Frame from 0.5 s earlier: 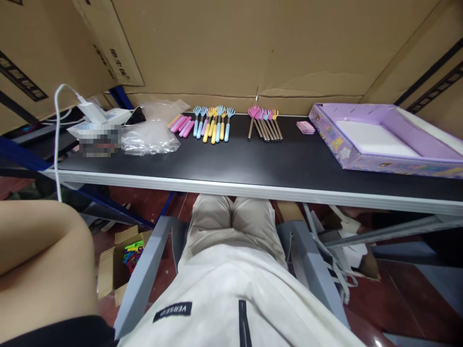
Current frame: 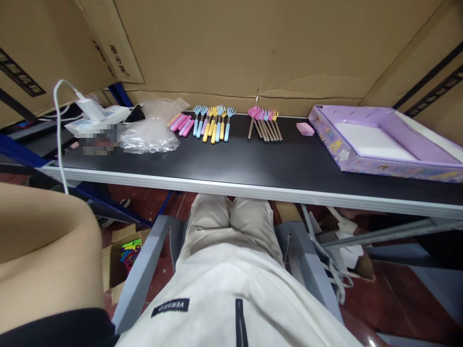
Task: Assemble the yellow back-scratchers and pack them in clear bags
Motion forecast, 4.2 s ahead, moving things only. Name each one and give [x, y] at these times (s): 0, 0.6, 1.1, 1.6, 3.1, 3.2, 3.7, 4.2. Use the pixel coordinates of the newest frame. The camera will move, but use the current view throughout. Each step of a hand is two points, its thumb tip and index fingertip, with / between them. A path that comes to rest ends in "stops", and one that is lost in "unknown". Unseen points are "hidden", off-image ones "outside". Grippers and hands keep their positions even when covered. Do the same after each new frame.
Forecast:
blue back-scratcher with metal shaft: [229, 122] [228, 122] [235, 112] [266, 116] [272, 98] [272, 97] [262, 113] [256, 123]
blue handle grip: [226, 132] [225, 134] [229, 120] [239, 113] [191, 104] [191, 107] [183, 117] hidden

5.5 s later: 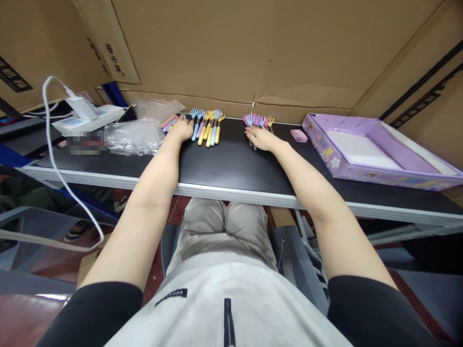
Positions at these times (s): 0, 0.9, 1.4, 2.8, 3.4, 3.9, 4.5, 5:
blue back-scratcher with metal shaft: [215, 125] [215, 125] [218, 124] [271, 111] [292, 117] [273, 104] [262, 123] [258, 127]
blue handle grip: [213, 136] [213, 136] [217, 140] [239, 109] [190, 97] [184, 115] [181, 124] [182, 125]
left hand: [192, 124]/[193, 124] [211, 123]/[211, 120] [221, 132]/[217, 128] [231, 113]/[236, 115] [198, 101]/[193, 102] [195, 117]/[193, 109] [193, 128]/[190, 118] [193, 131]/[192, 123]
right hand: [248, 134]/[242, 134] [247, 133]/[242, 132] [246, 133]/[241, 134] [244, 111]/[242, 115] [278, 121]/[275, 114] [264, 106]/[260, 109] [263, 126]/[254, 127] [261, 128]/[253, 131]

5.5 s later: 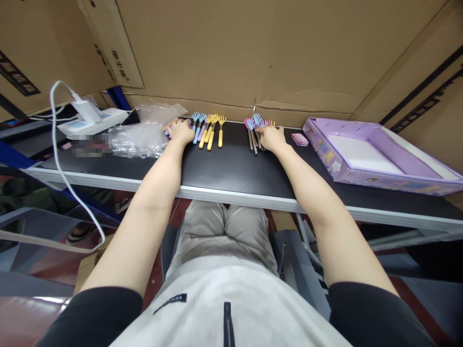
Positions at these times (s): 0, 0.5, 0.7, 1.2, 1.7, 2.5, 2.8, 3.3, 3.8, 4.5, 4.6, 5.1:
yellow back-scratcher with metal shaft: [221, 129] [221, 129] [221, 129] [221, 129] [221, 129] [260, 118] [266, 126] [264, 125] [266, 123] [263, 125] [264, 123] [267, 116]
yellow handle grip: [220, 139] [220, 139] [220, 139] [220, 139] [220, 139] [240, 125] [242, 128] [241, 127] [243, 126] [242, 127] [242, 125] [226, 118]
left hand: [191, 129]/[190, 123] [191, 127]/[188, 122] [190, 127]/[188, 122] [191, 126]/[189, 121] [223, 135]/[219, 135] [234, 130]/[234, 126] [235, 131]/[238, 130] [237, 131]/[238, 131] [239, 129]/[238, 128] [237, 131]/[238, 131] [237, 129]/[238, 128] [227, 120]/[228, 121]
right hand: [261, 134]/[253, 132] [253, 135]/[252, 131] [252, 135]/[251, 130] [237, 148]/[238, 139] [241, 139]/[243, 142] [250, 129]/[244, 115] [250, 127]/[243, 126] [249, 127]/[243, 130] [252, 126]/[245, 127] [247, 129]/[245, 132] [248, 126]/[245, 130] [254, 118]/[253, 121]

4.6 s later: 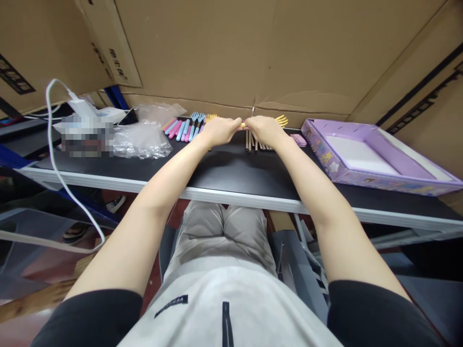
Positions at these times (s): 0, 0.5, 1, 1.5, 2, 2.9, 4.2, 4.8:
yellow back-scratcher with metal shaft: [263, 123] [266, 116] [272, 122] [271, 122] [271, 127] [253, 134] stops
yellow handle grip: [241, 125] [225, 118] [189, 102] [178, 122] [179, 121] [178, 122] [181, 128] [181, 128]
left hand: [236, 129]/[237, 129] [226, 121]/[227, 121] [199, 110]/[195, 96] [191, 129]/[187, 118] [192, 127]/[187, 122] [189, 127]/[188, 123] [213, 140]/[213, 138] unknown
right hand: [247, 127]/[244, 130] [253, 118]/[252, 121] [262, 125]/[260, 118] [261, 122]/[257, 121] [267, 126]/[259, 124] [255, 136]/[247, 135] [243, 137]/[241, 139] [246, 131]/[242, 133]

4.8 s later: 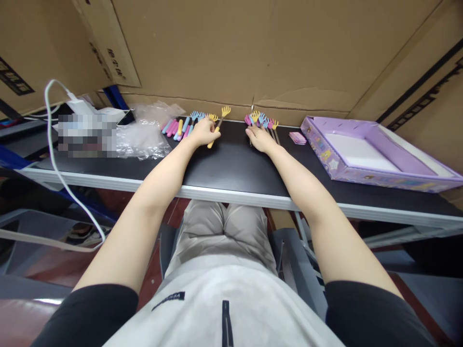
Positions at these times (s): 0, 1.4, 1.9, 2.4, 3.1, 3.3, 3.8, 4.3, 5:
yellow back-scratcher with metal shaft: hidden [262, 126] [265, 121] [269, 115] [271, 101] [272, 100] [271, 100] [277, 118] [261, 124]
yellow handle grip: hidden [237, 126] [239, 122] [238, 113] [228, 107] [228, 104] [226, 104] [193, 93] [193, 115]
right hand: [245, 129]/[242, 132] [244, 127]/[241, 131] [247, 122]/[245, 126] [248, 115]/[246, 118] [251, 106]/[253, 114] [253, 104]/[251, 111] [255, 104]/[251, 110] [265, 119]/[260, 115] [262, 125]/[253, 128]

